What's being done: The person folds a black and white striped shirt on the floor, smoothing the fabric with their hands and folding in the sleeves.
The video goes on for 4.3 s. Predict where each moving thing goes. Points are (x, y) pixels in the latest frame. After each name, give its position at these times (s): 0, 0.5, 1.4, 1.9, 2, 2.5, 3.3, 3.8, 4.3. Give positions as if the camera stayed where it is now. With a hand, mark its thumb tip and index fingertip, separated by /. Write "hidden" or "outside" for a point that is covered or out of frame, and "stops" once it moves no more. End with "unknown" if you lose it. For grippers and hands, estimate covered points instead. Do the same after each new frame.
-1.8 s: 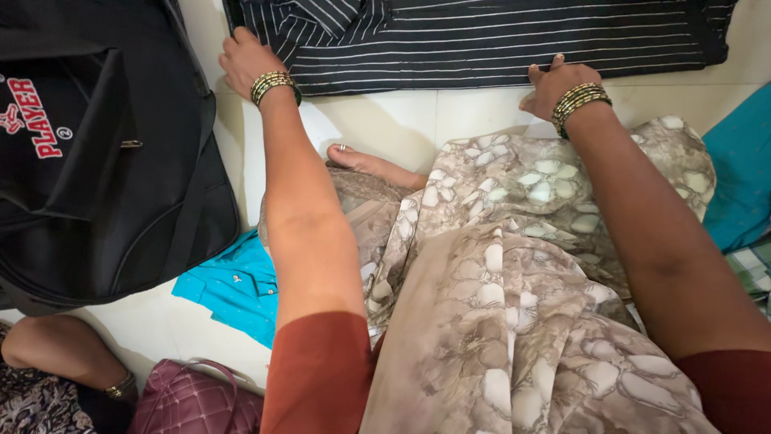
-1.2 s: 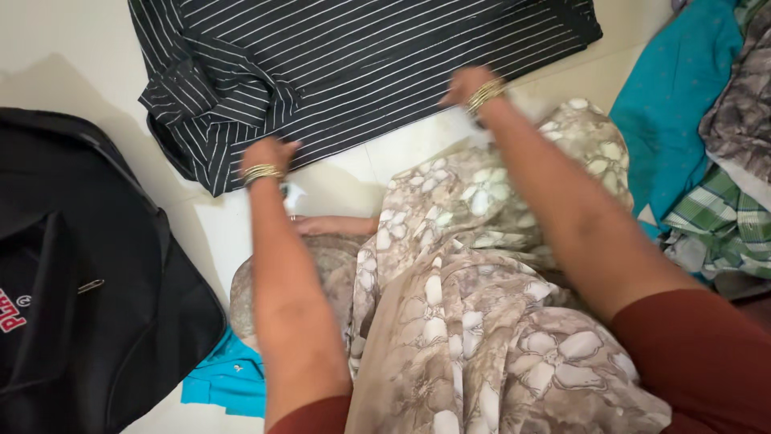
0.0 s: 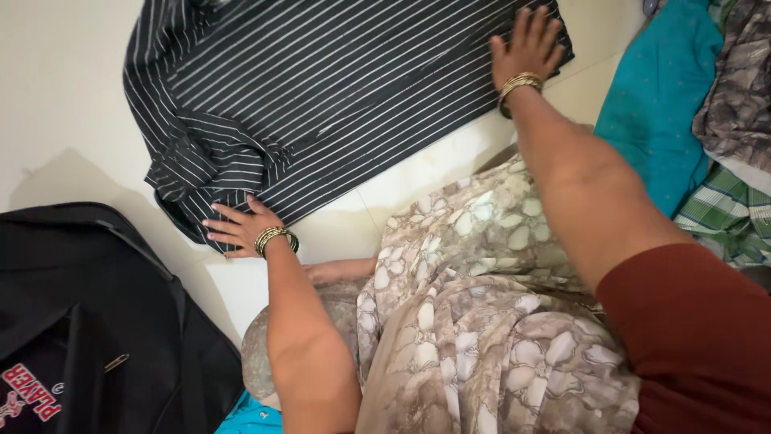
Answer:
black and white striped shirt: (343, 87) (339, 80) (361, 85) (358, 78) (353, 78) (345, 80) (336, 82) (317, 93) (296, 130)
left hand: (249, 196)/(212, 205) (325, 164)/(283, 176) (325, 152)/(287, 137) (286, 181)/(245, 170) (251, 201)/(200, 195) (251, 208)/(234, 210) (176, 199)/(172, 192) (177, 180)/(181, 182) (293, 198)/(293, 188)
right hand: (494, 37)/(527, 6) (400, 103)/(418, 67) (386, 100)/(386, 60) (450, 54)/(469, 17) (470, 45)/(493, 8) (400, 131)/(384, 93) (392, 174)/(374, 145) (388, 172)/(374, 146) (359, 167)/(350, 172)

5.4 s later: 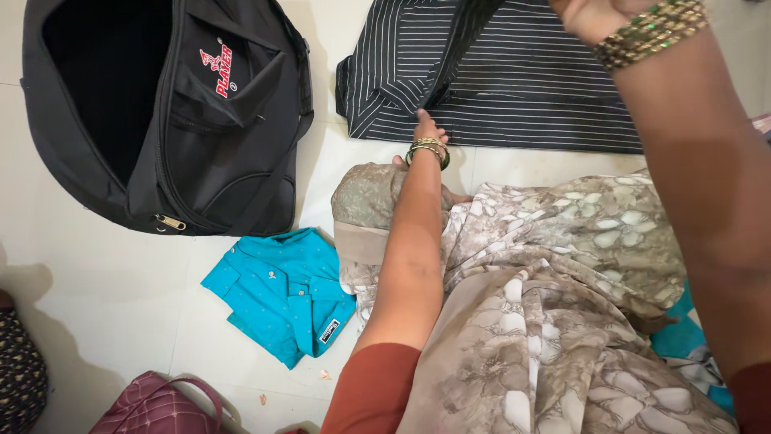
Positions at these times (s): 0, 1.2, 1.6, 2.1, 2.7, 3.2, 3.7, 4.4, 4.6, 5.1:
black and white striped shirt: (518, 66) (533, 66) (527, 83) (540, 87) (536, 87) (547, 94) (541, 92) (534, 98) stops
left hand: (420, 107)/(437, 119) (407, 88)/(408, 103) (389, 107)/(386, 114) (452, 73)/(445, 52) (447, 80)/(441, 81) (473, 76)/(465, 73) (401, 83)/(383, 71) (419, 91)/(412, 94) (416, 77)/(408, 85) (385, 99)/(394, 85)

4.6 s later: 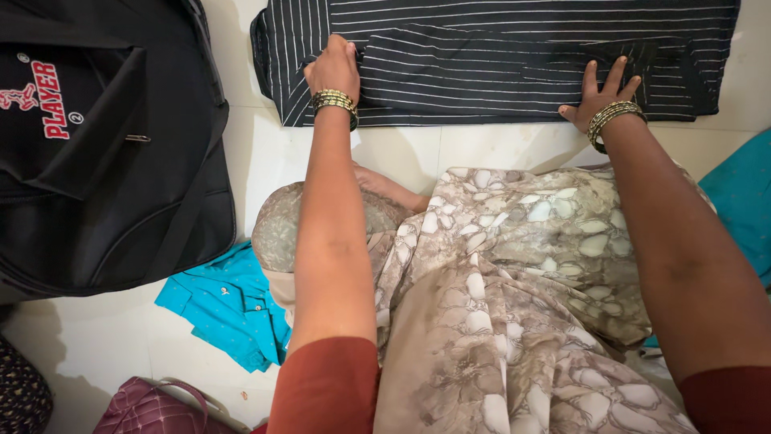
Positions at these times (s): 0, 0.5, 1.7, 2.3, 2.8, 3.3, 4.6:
black and white striped shirt: (496, 42) (494, 41) (491, 41) (504, 30) (513, 29) (537, 14) (538, 26)
left hand: (352, 43)/(347, 53) (326, 73)/(332, 54) (384, 86)/(355, 71) (411, 55)/(406, 39) (426, 80)/(399, 44) (467, 113)/(459, 69) (460, 145)/(434, 114)
right hand: (560, 109)/(592, 63) (560, 108)/(592, 62) (561, 110)/(596, 62) (575, 115)/(607, 67) (587, 110)/(620, 62) (579, 100)/(600, 53) (592, 139)/(619, 84)

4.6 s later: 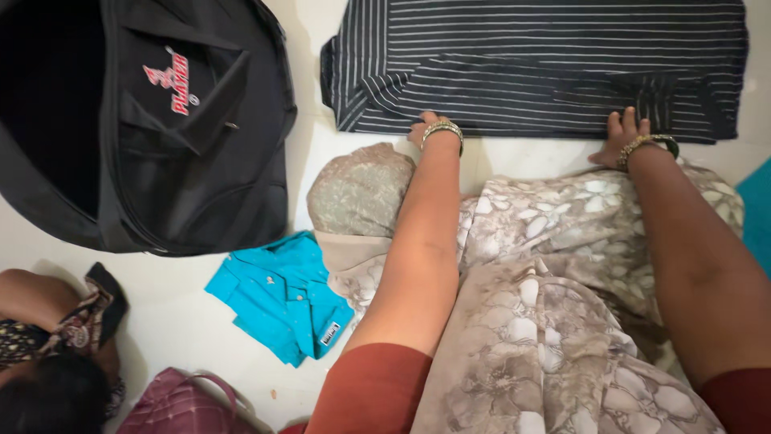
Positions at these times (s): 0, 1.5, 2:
black and white striped shirt: (536, 51) (547, 42) (542, 36)
left hand: (460, 148)/(439, 120) (402, 82)/(393, 90) (505, 80)/(502, 49)
right hand: (587, 159)/(615, 111) (601, 131)/(623, 116) (497, 99)/(507, 66)

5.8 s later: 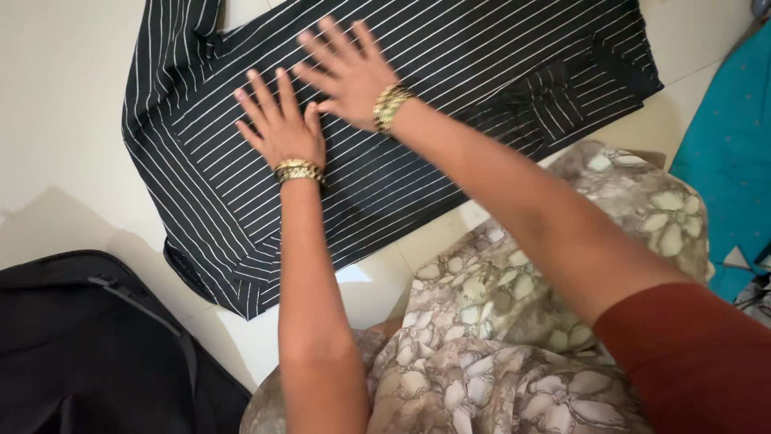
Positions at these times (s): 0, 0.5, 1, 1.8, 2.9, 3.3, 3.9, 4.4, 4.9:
black and white striped shirt: (398, 127) (367, 138) (366, 207) (385, 145) (346, 92) (362, 106) (361, 109) (356, 136) (365, 164)
left hand: (305, 103)/(270, 71) (197, 184)/(147, 167) (227, 276)/(219, 275) (308, 262)/(289, 248) (184, 25)/(127, 6) (194, 47)/(168, 10) (223, 45)/(211, 41) (135, 181)/(122, 156) (215, 261)/(205, 236)

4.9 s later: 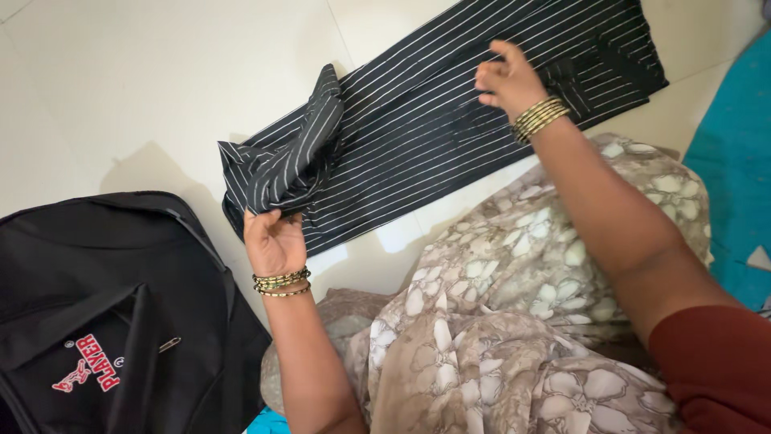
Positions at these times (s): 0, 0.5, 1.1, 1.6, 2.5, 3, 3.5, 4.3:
black and white striped shirt: (434, 127) (445, 139) (447, 136) (445, 137) (428, 142) (436, 144) stops
left hand: (273, 213)/(262, 186) (221, 226)/(223, 200) (246, 218)/(220, 189) (284, 239)/(285, 229) (250, 178)/(247, 175) (223, 156)/(239, 169) (229, 165)/(228, 164) (190, 168)/(168, 161)
right hand: (481, 76)/(492, 46) (547, 36)/(560, 11) (556, 27)/(557, 9) (579, 49)/(580, 44) (542, 84)/(546, 49) (520, 105)/(521, 63) (525, 102)/(528, 57) (523, 103)/(527, 57)

